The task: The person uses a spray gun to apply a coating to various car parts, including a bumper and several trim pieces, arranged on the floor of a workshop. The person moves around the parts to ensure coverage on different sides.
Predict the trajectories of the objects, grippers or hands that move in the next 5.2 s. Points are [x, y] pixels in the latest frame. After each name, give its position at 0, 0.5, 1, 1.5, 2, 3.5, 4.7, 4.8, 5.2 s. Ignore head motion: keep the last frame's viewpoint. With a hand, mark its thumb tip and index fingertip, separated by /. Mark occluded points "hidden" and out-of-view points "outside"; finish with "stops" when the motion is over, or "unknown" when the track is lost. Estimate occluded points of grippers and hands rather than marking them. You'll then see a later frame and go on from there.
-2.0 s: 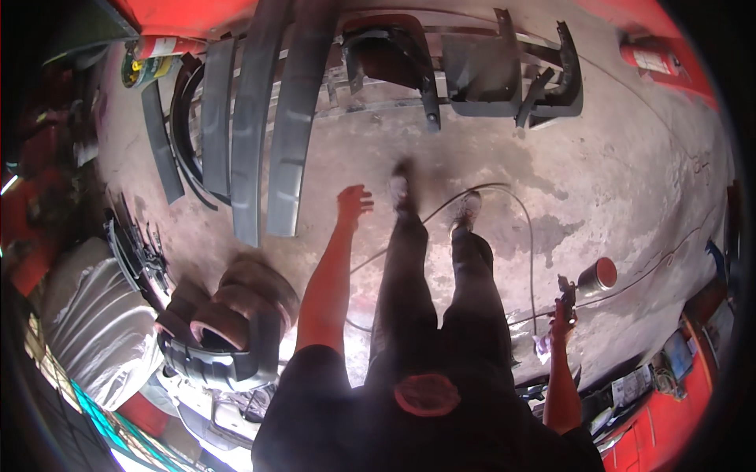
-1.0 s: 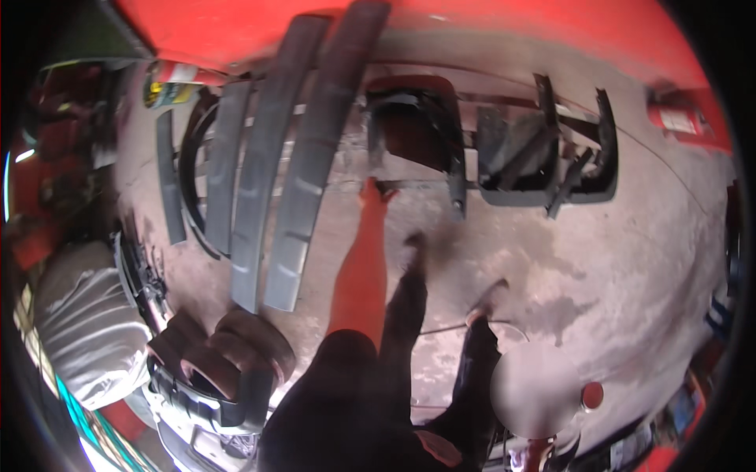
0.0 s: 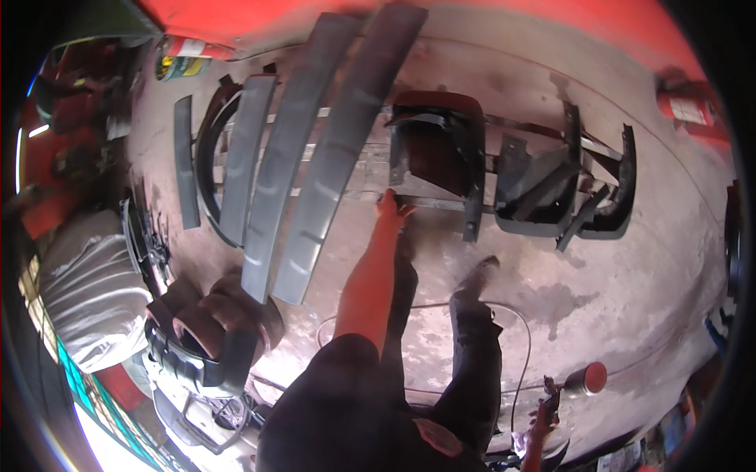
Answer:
spray gun with metal cup: [569, 387] [584, 384] [591, 371] [582, 354] [494, 304] [377, 293] [357, 287] stops
air hose: [523, 324] [536, 325] [521, 317] [493, 326] [443, 305] [370, 262] [347, 267] stops
metal ladder rack: [425, 203] [445, 207] [436, 209] [395, 189] stops
short wide gray door molding: [244, 159] [244, 159] [244, 159] [244, 159] [244, 159] [259, 165] [250, 168] stops
short narrow gray door molding: [185, 163] [185, 163] [185, 163] [185, 163] [185, 163] [185, 163] [185, 163] [185, 163] [176, 190]
left hand: [392, 189]/[391, 189] [399, 195]/[404, 195] [415, 198]/[419, 199] [425, 216]/[422, 214] [240, 210]/[216, 203] [266, 186]/[255, 182] [206, 191]/[198, 188] [207, 189]/[199, 186] [217, 188]/[215, 179]
right hand: [542, 405]/[542, 401] [555, 407]/[557, 401] [562, 395]/[565, 387] [548, 383]/[553, 370] [473, 359]/[479, 340] [362, 337]/[367, 314] [347, 337]/[351, 314] stops

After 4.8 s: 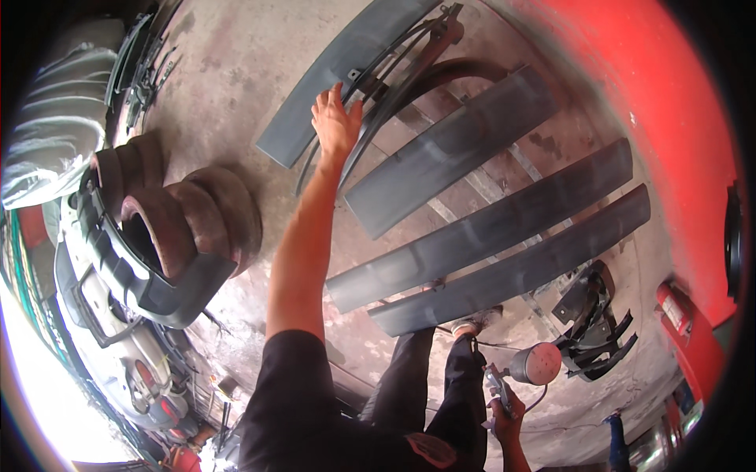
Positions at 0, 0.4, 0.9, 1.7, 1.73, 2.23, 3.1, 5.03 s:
spray gun with metal cup: [515, 375] [513, 372] [508, 371] [523, 360] [522, 360] [547, 384] [529, 383] [605, 360]
air hose: [502, 347] [500, 344] [495, 344] [321, 333] [322, 334] [381, 379] [496, 354] [468, 426]
long gray door molding: [484, 230] [484, 230] [484, 230] [484, 230] [484, 230] [484, 230] [503, 207] [498, 213]
thin curved black trim strip: [364, 83] [369, 87] [371, 93] [364, 120] stops
left hand: [356, 102]/[343, 85] [359, 106]/[363, 91] [365, 109]/[367, 93] [466, 362]/[472, 357] [469, 369]/[475, 363] [490, 378]/[494, 367] [482, 235]/[490, 192] [430, 415]/[432, 394]
right hand: [493, 406]/[496, 387] [490, 404]/[495, 385] [488, 404]/[491, 387] [495, 389]/[499, 374] [496, 389]/[499, 375] [519, 406]/[526, 392] [508, 402]/[508, 391] [582, 372]/[579, 368]

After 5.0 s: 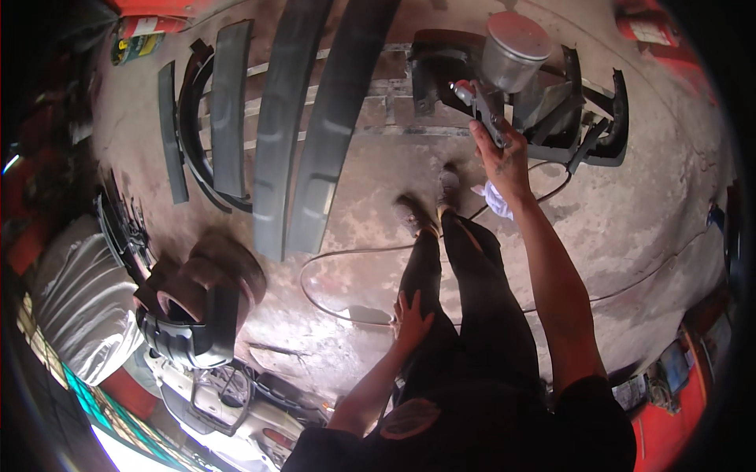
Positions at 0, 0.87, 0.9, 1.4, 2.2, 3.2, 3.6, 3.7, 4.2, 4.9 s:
spray gun with metal cup: [494, 85] [518, 134] [520, 138] [622, 147] outside outside [404, 18] [406, 2] outside [326, 20]
air hose: [305, 281] [328, 280] [327, 282] [418, 286] [483, 213] [487, 204] [528, 245] [526, 236] [502, 193] [525, 221]
left hand: [433, 316]/[417, 291] [484, 275]/[486, 245] [490, 278]/[493, 251] [382, 269]/[379, 269] [432, 282]/[431, 278] [437, 253]/[436, 251] [449, 279]/[445, 277] [452, 279]/[447, 277] [451, 259]/[446, 253] [463, 264]/[459, 261]
right hand: [471, 126]/[472, 128] [480, 170]/[479, 171] [482, 175]/[479, 177] [570, 230]/[565, 197] outside outside [432, 44]/[437, 48] [425, 25]/[429, 29] outside [355, 43]/[364, 41]

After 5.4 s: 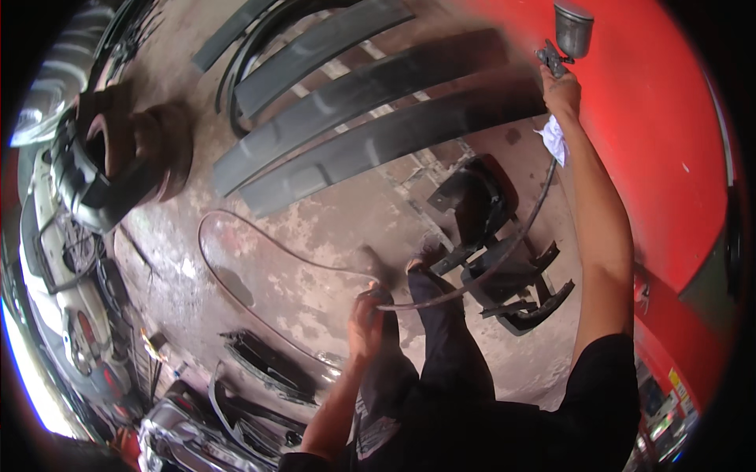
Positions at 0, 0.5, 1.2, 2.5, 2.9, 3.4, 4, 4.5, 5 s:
spray gun with metal cup: [562, 50] [299, 115] [291, 138] [349, 185] [539, 193] [355, 243] [370, 251] [336, 237] [374, 189]
air hose: [449, 297] [382, 367] [359, 383] [365, 399] [396, 381] [341, 386] [344, 390] [378, 392] [369, 386]
left hand: [381, 310]/[378, 303] [341, 354]/[337, 350] [327, 368]/[325, 365] [324, 374]/[323, 370] [323, 320]/[328, 315] [237, 220]/[254, 212] [257, 235]/[274, 226] [348, 369]/[352, 366] [333, 378]/[336, 379]
right hand: [539, 68]/[546, 80] [300, 158]/[311, 153] [291, 177]/[303, 176] [336, 224]/[346, 219] [498, 205]/[504, 208] [348, 275]/[350, 266] [355, 280]/[357, 274] [330, 274]/[335, 273] [359, 227]/[367, 219]

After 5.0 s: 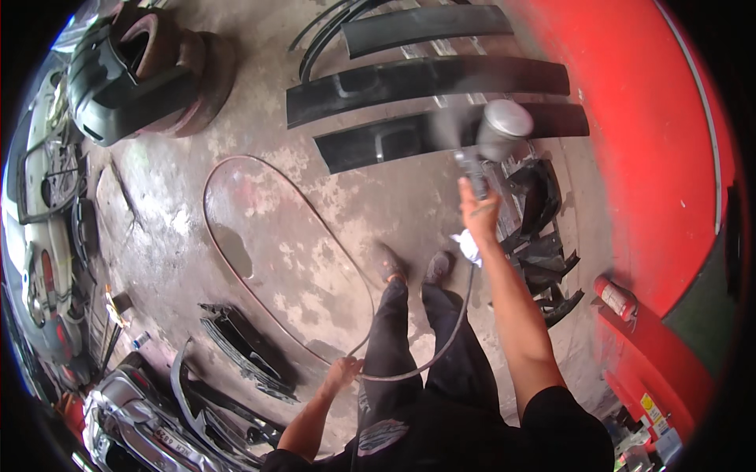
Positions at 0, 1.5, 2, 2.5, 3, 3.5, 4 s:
spray gun with metal cup: [487, 151] [385, 27] [509, 2] outside outside outside outside
air hose: [428, 366] [482, 275] [513, 213] [500, 222] [434, 220] [452, 131] [475, 101]
left hand: [360, 363]/[361, 365] [408, 324]/[403, 316] [439, 285]/[434, 273] [423, 291]/[418, 278] [380, 302]/[374, 292] [384, 243]/[381, 225] [401, 226]/[395, 210]
right hand: [464, 183]/[467, 179] [393, 54]/[396, 55] [500, 20]/[504, 28] [457, 13]/[464, 16] [333, 19]/[340, 22] outside outside

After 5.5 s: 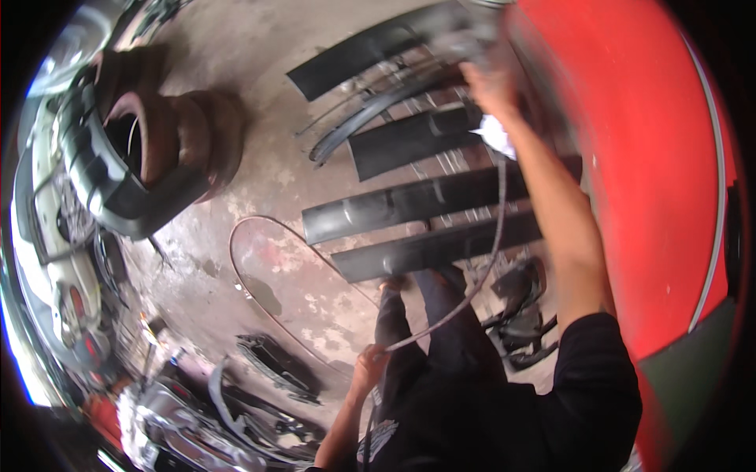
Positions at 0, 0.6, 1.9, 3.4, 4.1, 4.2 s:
spray gun with metal cup: [475, 35] [549, 216] [508, 445] [645, 352] [627, 226] [627, 223]
air hose: [455, 313] [414, 387] [439, 448] [589, 397] [612, 330] [613, 328]
left hand: [386, 355]/[383, 348] [344, 363]/[345, 359] [381, 379]/[378, 376] [540, 389]/[540, 388] [572, 360]/[567, 363] [574, 359]/[569, 363]
right hand: [460, 70]/[476, 84] [523, 236]/[526, 237] [487, 453]/[499, 446] [634, 364]/[634, 361] [623, 240]/[622, 226] [624, 235]/[623, 221]

